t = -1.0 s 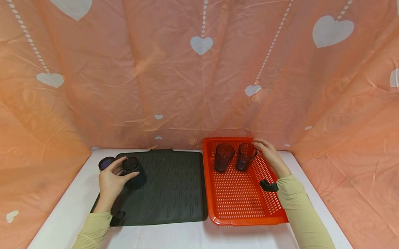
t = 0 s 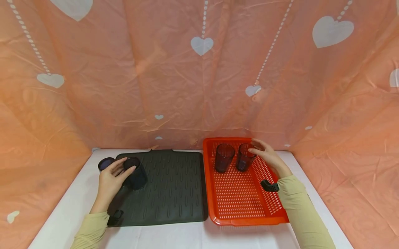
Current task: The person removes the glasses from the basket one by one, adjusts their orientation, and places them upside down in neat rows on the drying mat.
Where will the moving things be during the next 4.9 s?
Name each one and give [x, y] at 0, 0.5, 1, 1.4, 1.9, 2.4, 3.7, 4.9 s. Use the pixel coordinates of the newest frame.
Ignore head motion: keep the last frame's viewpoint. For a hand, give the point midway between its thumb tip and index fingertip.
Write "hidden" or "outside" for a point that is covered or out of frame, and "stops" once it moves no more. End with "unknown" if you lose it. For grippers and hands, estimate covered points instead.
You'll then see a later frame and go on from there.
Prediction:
dark translucent drinking glass: [246, 157] [246, 157] [246, 157] [246, 157] [246, 157] [246, 158] [249, 158] [250, 147]
right hand: [248, 145] [245, 148] [245, 149] [244, 150] [244, 151] [244, 150] [249, 149] [255, 138]

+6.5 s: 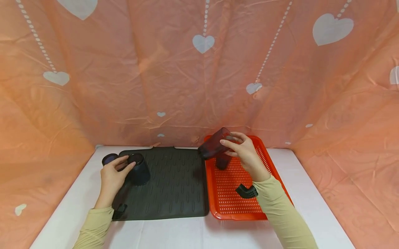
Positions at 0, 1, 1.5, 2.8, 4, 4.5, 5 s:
dark translucent drinking glass: [215, 144] [199, 148] [194, 152] [189, 146] [185, 148] stops
left hand: [129, 159] [129, 159] [128, 157] [151, 152] [170, 155] stops
right hand: [224, 136] [208, 140] [203, 143] [201, 138] [197, 140] stops

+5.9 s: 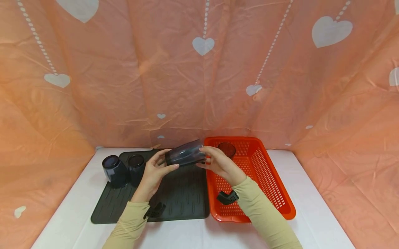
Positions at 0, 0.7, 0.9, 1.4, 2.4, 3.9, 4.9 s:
dark translucent drinking glass: [185, 154] [174, 153] [169, 153] [161, 152] [155, 152] [155, 156] [158, 159]
left hand: [171, 158] [159, 157] [154, 156] [146, 156] [141, 154] [144, 155] [149, 156]
right hand: [197, 150] [212, 145] [218, 147] [231, 148] [239, 148] [243, 145] [240, 141]

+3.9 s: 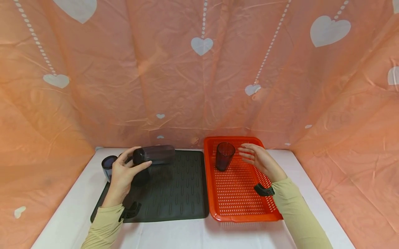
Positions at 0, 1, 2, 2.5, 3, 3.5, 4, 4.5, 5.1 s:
dark translucent drinking glass: [155, 156] [158, 159] [159, 163] [159, 167] stops
left hand: [143, 155] [148, 156] [151, 159] [152, 160] [154, 161] stops
right hand: [242, 144] [239, 141] [233, 141] [231, 141] [230, 141] [231, 141] [231, 141] [230, 141] [226, 145]

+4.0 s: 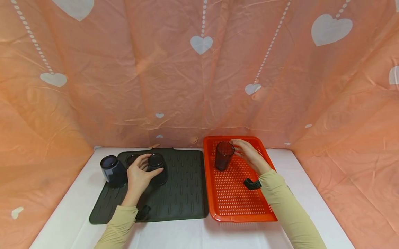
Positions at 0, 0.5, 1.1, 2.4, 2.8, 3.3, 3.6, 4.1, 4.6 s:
left hand: [154, 162] [155, 163] [155, 162] [152, 160] [153, 160] [153, 159] [152, 159] [147, 157] [146, 156]
right hand: [231, 141] [230, 141] [226, 144] [222, 149] [221, 149] [221, 149] [221, 150] [224, 150] [227, 151]

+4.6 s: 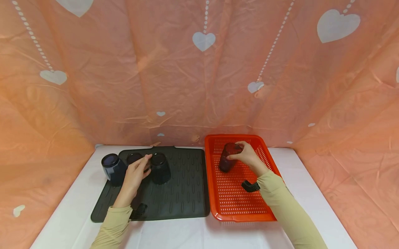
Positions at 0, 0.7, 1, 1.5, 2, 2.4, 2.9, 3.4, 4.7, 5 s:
dark translucent drinking glass: [229, 157] [237, 153] [238, 148] [229, 145] [219, 142] [207, 143] [203, 145] [198, 149] [193, 153] [190, 154]
left hand: [147, 155] [150, 157] [151, 159] [153, 161] [152, 162] [152, 163] [151, 165] [152, 161] [170, 162] [172, 162]
right hand: [229, 150] [239, 145] [243, 140] [238, 138] [229, 137] [220, 136] [214, 139] [210, 141] [205, 145] [203, 146]

